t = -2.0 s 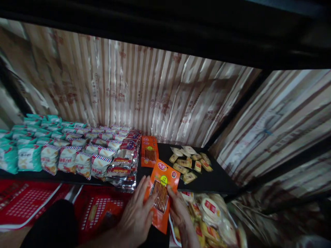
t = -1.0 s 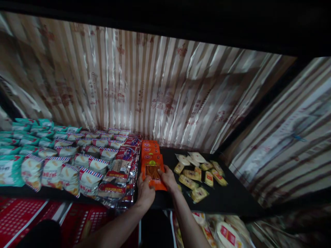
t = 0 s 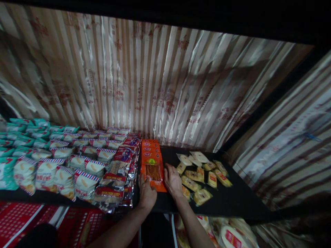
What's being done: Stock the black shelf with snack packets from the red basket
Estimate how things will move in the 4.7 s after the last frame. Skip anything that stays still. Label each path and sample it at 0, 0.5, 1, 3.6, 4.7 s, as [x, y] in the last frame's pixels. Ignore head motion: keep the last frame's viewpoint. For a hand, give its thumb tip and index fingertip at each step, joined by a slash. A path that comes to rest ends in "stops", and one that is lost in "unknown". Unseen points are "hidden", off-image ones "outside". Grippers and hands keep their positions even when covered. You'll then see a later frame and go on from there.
orange snack stick packet: [153, 172] [152, 172] [150, 172] [149, 166] [149, 166]
right hand: [167, 170]/[165, 165] [155, 166]/[156, 160] [154, 167]/[156, 161] outside outside/[152, 247]

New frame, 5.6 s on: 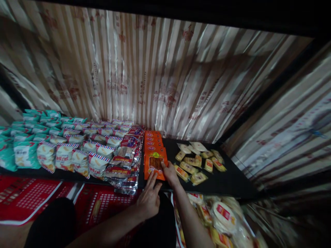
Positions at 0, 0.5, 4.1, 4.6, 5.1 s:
orange snack stick packet: [156, 165] [155, 163] [154, 157] stops
orange snack stick packet: hidden hidden [107, 224] [115, 233] [156, 204]
left hand: [156, 199]/[162, 184] [157, 197]/[160, 178] [100, 241]/[100, 245] [103, 220]/[100, 232] [145, 191]/[153, 174]

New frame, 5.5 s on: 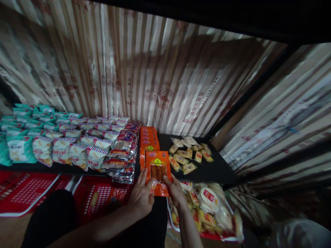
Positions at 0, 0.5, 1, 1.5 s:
orange snack stick packet: [158, 173] [155, 164] stops
left hand: [149, 196]/[155, 180] [147, 180]/[149, 174] stops
right hand: [164, 176]/[163, 171] [159, 164]/[160, 160] stops

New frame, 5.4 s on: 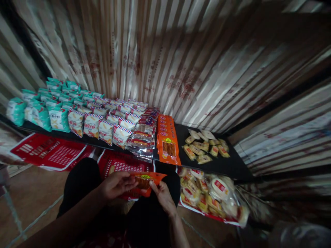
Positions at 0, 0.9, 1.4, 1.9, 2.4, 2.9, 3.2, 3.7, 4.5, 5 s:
orange snack stick packet: [144, 183] [177, 166] [175, 155] [173, 154] [171, 154] [170, 155] stops
right hand: [150, 181]/[146, 183] [185, 159]/[183, 159] [181, 151]/[183, 147] [179, 151]/[179, 148] [173, 147]/[175, 143] [167, 147]/[171, 141] stops

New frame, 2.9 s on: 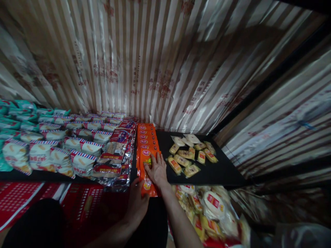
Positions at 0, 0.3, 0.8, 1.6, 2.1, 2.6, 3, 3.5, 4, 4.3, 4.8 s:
left hand: [145, 196]/[144, 182] [145, 204]/[146, 187] [140, 211]/[143, 196] [127, 240]/[131, 235] unknown
right hand: [147, 164]/[152, 154] [146, 165]/[149, 154] [146, 165]/[150, 155] [144, 164]/[149, 154] [144, 164]/[149, 155] [144, 164]/[150, 154] [144, 164]/[150, 154] [145, 164]/[150, 154] [145, 165]/[151, 154] [151, 164]/[151, 155] [156, 160]/[156, 155]

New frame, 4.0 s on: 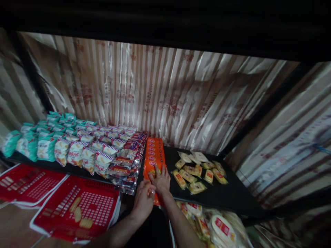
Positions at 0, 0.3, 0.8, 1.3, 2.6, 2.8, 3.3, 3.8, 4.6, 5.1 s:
orange snack stick packet: [154, 183] [157, 183] [158, 182] [160, 177] stops
left hand: [149, 194]/[156, 191] [155, 175]/[158, 175] [155, 179]/[157, 172] [158, 174]/[159, 167] [160, 177]/[160, 170] stops
right hand: [151, 173]/[156, 165] [156, 174]/[157, 166] [161, 171]/[162, 167] [165, 149]/[163, 148] [163, 142]/[162, 142] stops

